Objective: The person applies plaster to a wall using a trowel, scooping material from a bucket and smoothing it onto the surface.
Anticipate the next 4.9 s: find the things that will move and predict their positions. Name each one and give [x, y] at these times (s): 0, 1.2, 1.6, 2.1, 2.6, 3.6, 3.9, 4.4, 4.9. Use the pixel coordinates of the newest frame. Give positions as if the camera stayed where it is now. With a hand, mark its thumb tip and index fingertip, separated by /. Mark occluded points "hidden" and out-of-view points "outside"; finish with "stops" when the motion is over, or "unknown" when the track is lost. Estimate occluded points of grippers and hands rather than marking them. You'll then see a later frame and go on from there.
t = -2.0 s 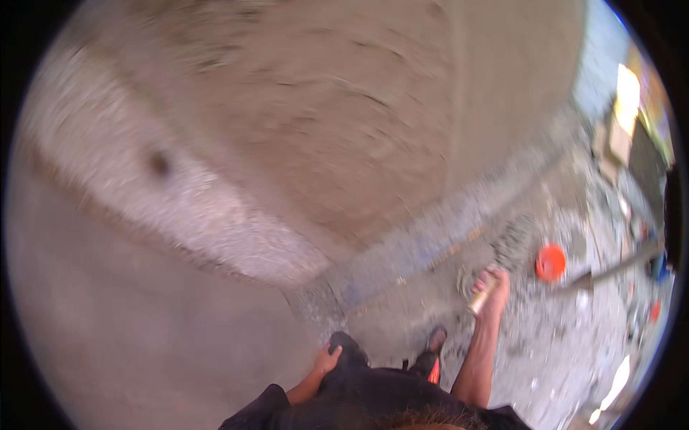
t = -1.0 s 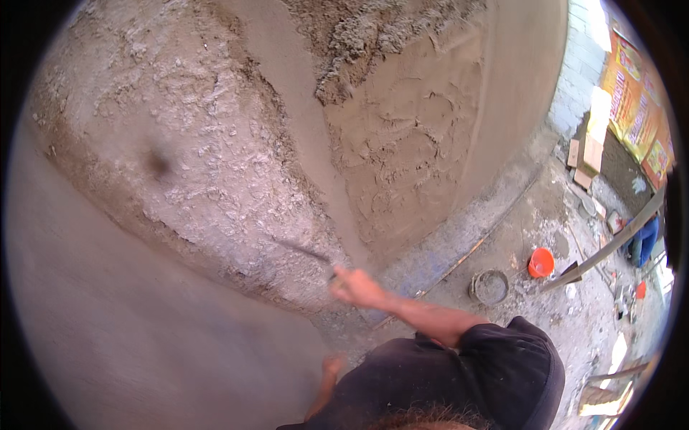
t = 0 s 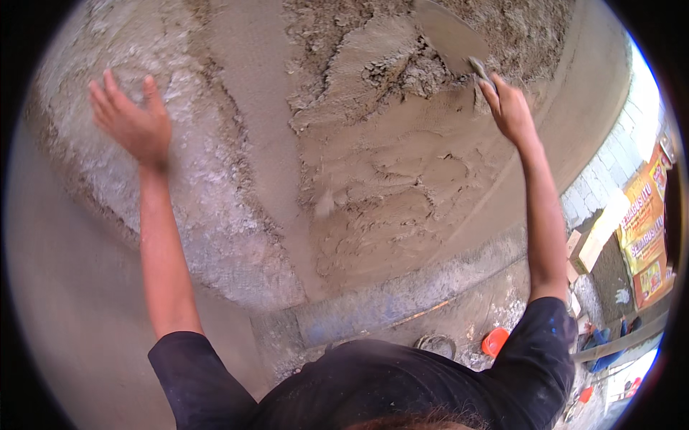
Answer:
pointed metal trowel with wooden handle: [463, 49] [346, 128] [398, 130] [337, 179] [461, 108] [307, 161] [377, 196] [333, 255] [455, 363]
right hand: [484, 82]/[491, 88] [365, 164]/[380, 166] [404, 157]/[389, 176] [343, 206]/[354, 212] [470, 130]/[476, 134] [314, 192]/[322, 202] [371, 209]/[356, 220] [333, 271]/[332, 275] [455, 378]/[457, 377]

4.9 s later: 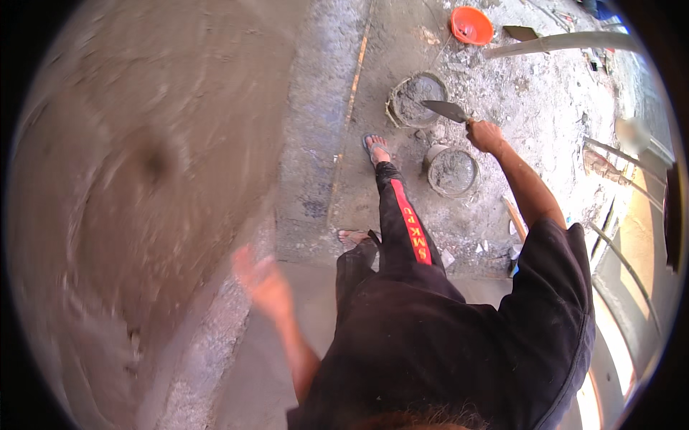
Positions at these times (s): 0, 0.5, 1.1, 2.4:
pointed metal trowel with wooden handle: [453, 113] [421, 113] [411, 125] hidden
left hand: [257, 264]/[244, 251] [418, 180]/[402, 165] [414, 186]/[402, 170] [276, 301]/[279, 298]
right hand: [471, 133]/[472, 128] [435, 124]/[434, 121] [415, 145]/[419, 145] unknown

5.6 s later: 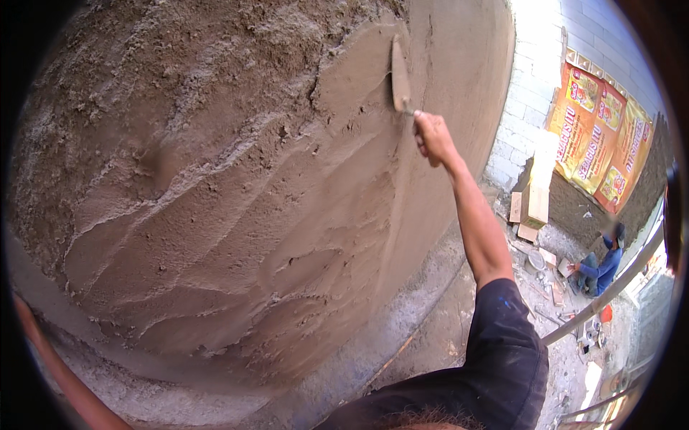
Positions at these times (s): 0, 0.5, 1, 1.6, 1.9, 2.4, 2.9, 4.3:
pointed metal trowel with wooden handle: [404, 95] [406, 122] [361, 322] [450, 398] [421, 388] [412, 401] [411, 404] [153, 354]
right hand: [417, 113]/[417, 132] [416, 133]/[417, 152] [360, 341]/[361, 348] [455, 406]/[457, 407] [421, 398]/[422, 396] [407, 407]/[409, 409] [404, 414]/[404, 417] [179, 400]/[177, 375]

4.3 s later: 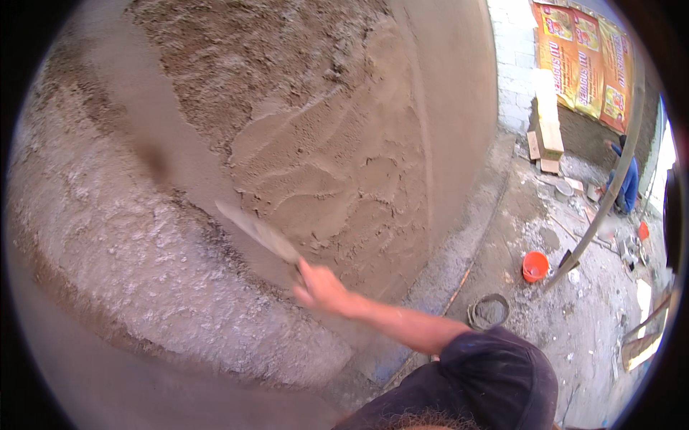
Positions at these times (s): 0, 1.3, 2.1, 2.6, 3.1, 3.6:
pointed metal trowel with wooden handle: [276, 244] [497, 322] [490, 323] [530, 246] [469, 66] [390, 189]
left hand: [352, 401]/[353, 409] [479, 335]/[471, 327] [476, 347]/[470, 337] [398, 358]/[389, 355] [321, 382]/[323, 385] [214, 364]/[204, 359]
right hand: [295, 289]/[296, 259] [505, 327]/[505, 325] [486, 334]/[485, 337] [521, 256]/[519, 256] [418, 78]/[424, 83] [398, 218]/[403, 208]

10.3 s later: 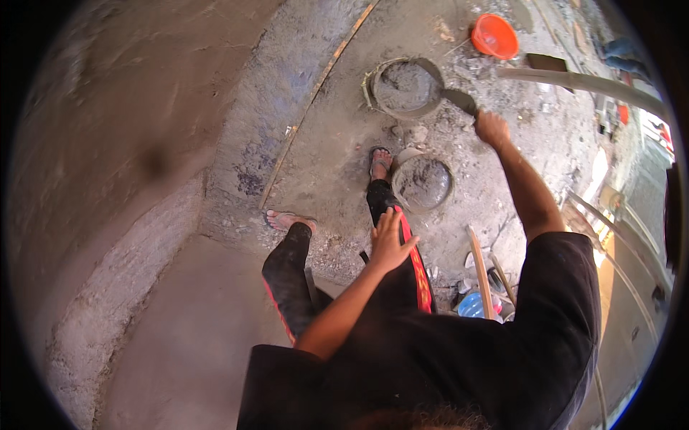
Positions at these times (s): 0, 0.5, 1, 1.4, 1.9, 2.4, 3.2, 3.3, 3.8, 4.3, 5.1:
pointed metal trowel with wooden handle: [466, 105] [441, 82] [406, 106] [420, 100] [439, 121] hidden hidden hidden hidden hidden hidden
left hand: [414, 236]/[395, 211] [430, 211]/[410, 194] [430, 217]/[414, 199] [424, 214]/[409, 197] [285, 240]/[267, 231] [213, 295]/[210, 290] [137, 389]/[134, 381] [118, 410]/[113, 407] unknown
right hand: [478, 120]/[480, 120] [456, 99]/[455, 95] [416, 122]/[420, 120] [423, 121]/[426, 130] [434, 152]/[425, 157] unknown

